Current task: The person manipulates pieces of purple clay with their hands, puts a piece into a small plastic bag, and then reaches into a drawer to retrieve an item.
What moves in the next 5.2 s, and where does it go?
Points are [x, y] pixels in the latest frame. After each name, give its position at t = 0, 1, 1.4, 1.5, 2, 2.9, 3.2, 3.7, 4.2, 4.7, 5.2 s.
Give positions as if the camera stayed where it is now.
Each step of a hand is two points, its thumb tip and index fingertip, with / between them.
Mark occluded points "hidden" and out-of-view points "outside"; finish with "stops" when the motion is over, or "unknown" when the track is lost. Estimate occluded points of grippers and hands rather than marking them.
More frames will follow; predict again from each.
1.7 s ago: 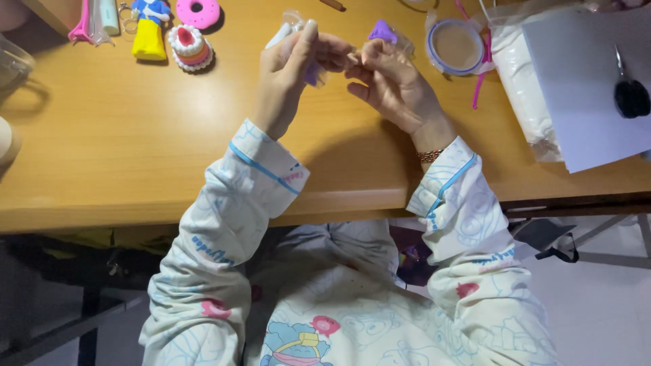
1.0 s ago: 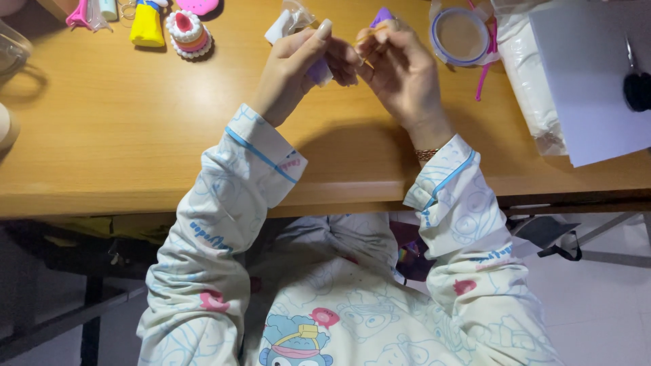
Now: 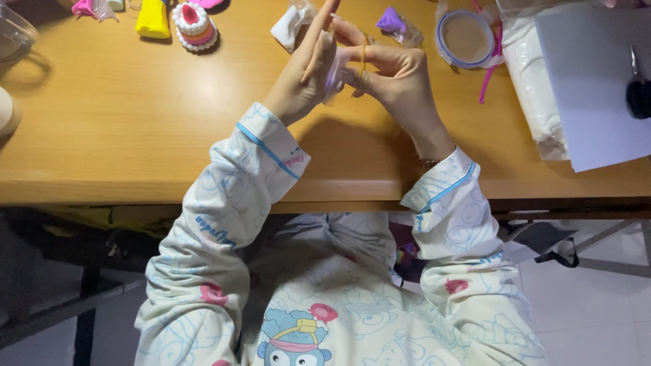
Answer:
light purple clay in small plastic bag: [334, 77] [356, 72] [358, 73] [351, 88] [360, 129] [372, 113] [381, 109] [379, 84] [376, 88] [373, 103] [373, 132]
orange rubber band: [364, 55] [379, 56] [380, 63] [377, 72] [348, 96] [345, 74] [350, 79] [353, 66] [358, 51] [367, 89] [390, 104]
left hand: [325, 35]/outside [351, 58]/[373, 55] [345, 58]/[345, 53] [325, 53]/[339, 35] [336, 87]/[328, 83] [322, 32]/[310, 50] [328, 56]/[303, 63] [340, 49]/[324, 58] [371, 36]/[380, 28] [385, 91]/[375, 105] [384, 127]/[384, 127]
right hand: [340, 73]/[335, 54] [354, 75]/[347, 48] [359, 70]/[352, 60] [354, 86]/[348, 75] [361, 118]/[362, 126] [376, 92]/[364, 102] [381, 82]/[367, 87] [389, 60]/[378, 62] [384, 61]/[377, 63] [391, 58]/[365, 59] [368, 58]/[387, 100]

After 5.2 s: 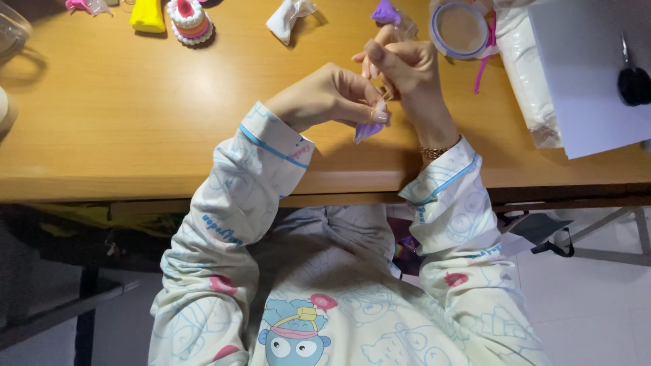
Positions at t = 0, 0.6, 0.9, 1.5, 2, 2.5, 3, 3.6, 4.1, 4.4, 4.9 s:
light purple clay in small plastic bag: [369, 125] [356, 125] [359, 87] [347, 82] [355, 108] [359, 127] [361, 74] [377, 90] [365, 136] [354, 146] [357, 82]
orange rubber band: [386, 97] [398, 101] [386, 40] [376, 53] [374, 57] [345, 101] [351, 43] [367, 65] [371, 117] [382, 112] [378, 39]
left hand: [380, 119]/[380, 120] [368, 115]/[368, 118] [368, 72]/[363, 70] [358, 57]/[334, 23] [358, 61]/[369, 57] [335, 96]/[333, 98] [350, 20]/[344, 15] [385, 76]/[377, 92] [378, 131]/[371, 136] [366, 135]/[361, 139] [365, 62]/[357, 63]
right hand: [363, 51]/[382, 92] [402, 45]/[415, 90] [377, 41]/[373, 17] [349, 67]/[345, 46] [358, 95]/[360, 96] [350, 112]/[349, 124] [377, 50]/[373, 56] [384, 49]/[368, 50] [351, 68]/[375, 100] [378, 62]/[400, 98] [370, 35]/[368, 15]

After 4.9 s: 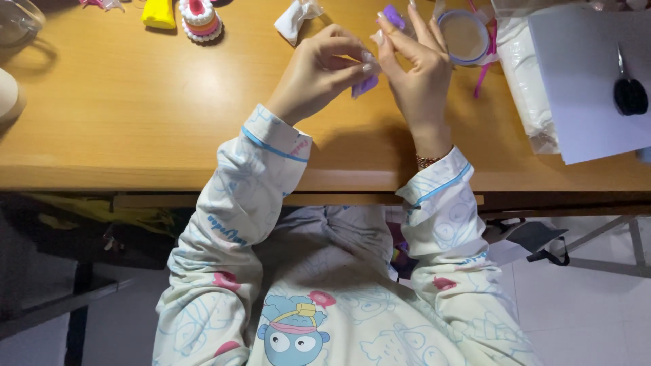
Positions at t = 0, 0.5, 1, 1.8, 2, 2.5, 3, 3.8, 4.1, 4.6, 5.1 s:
light purple clay in small plastic bag: [365, 83] [360, 69] [364, 68] [359, 108] [361, 120] [377, 89] [384, 61] [382, 70] [377, 71] hidden hidden
orange rubber band: [388, 43] [376, 42] [388, 40] [377, 51] [374, 53] [368, 60] [376, 59] [389, 57] hidden hidden hidden
left hand: [374, 64]/[366, 65] [364, 51]/[362, 44] [367, 46]/[366, 52] [369, 61]/[372, 53] [370, 72]/[371, 71] [367, 48]/[359, 54] [376, 61]/[378, 52] [375, 67]/[377, 59] [376, 65]/[377, 59] outside/[288, 22] unknown
right hand: [379, 39]/[378, 20] [380, 45]/[367, 27] [376, 48]/[373, 30] [356, 91]/[358, 95] [357, 103]/[357, 111] [381, 60]/[380, 64] [395, 40]/[402, 49] [395, 51]/[387, 54] [389, 58]/[385, 51] [420, 21]/[410, 7] [459, 11]/[448, 2]

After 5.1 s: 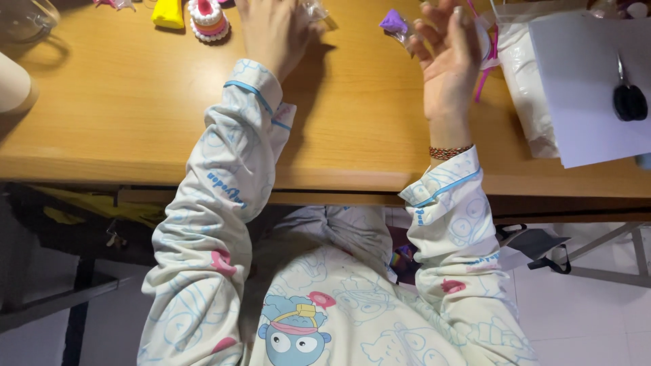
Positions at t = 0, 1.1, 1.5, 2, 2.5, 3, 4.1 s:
white clay in small plastic bag: hidden [359, 57] [359, 58] [359, 54] [349, 48] [340, 71] [363, 59]
right hand: [457, 14]/[446, 5] [379, 47]/[374, 39] [369, 53]/[359, 56] [367, 57]/[353, 45] [395, 48]/[399, 51] [362, 72]/[368, 84] [375, 60]/[379, 79]

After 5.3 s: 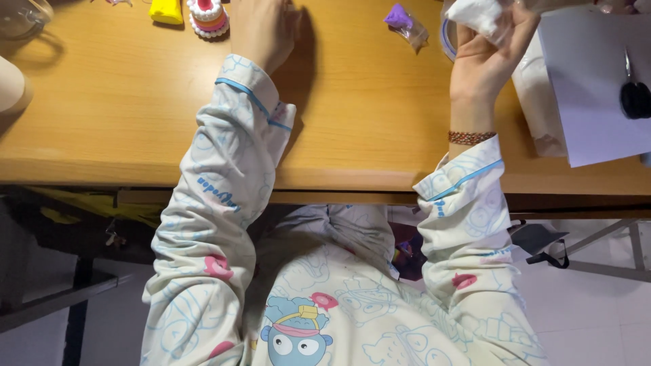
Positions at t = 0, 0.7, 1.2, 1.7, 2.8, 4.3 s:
light purple clay in small plastic bag: hidden [335, 7] [578, 106] hidden hidden hidden
white clay in small plastic bag: [478, 16] [402, 14] [571, 136] hidden hidden hidden
darker purple clay in small plastic bag: [403, 21] [395, 7] [570, 136] hidden hidden hidden
black-handled scissors: [633, 90] [633, 90] [633, 90] [633, 90] [633, 90] [503, 129]
left hand: [289, 11]/[281, 8] [338, 5]/[330, 9] [530, 164]/[554, 124] [490, 195]/[503, 144] [373, 145]/[378, 113] [374, 148]/[381, 118]
right hand: [518, 8]/[512, 1] [385, 13]/outside [565, 146]/[534, 109] [444, 251]/[440, 246] [545, 115]/[606, 69] [507, 152]/[521, 143]

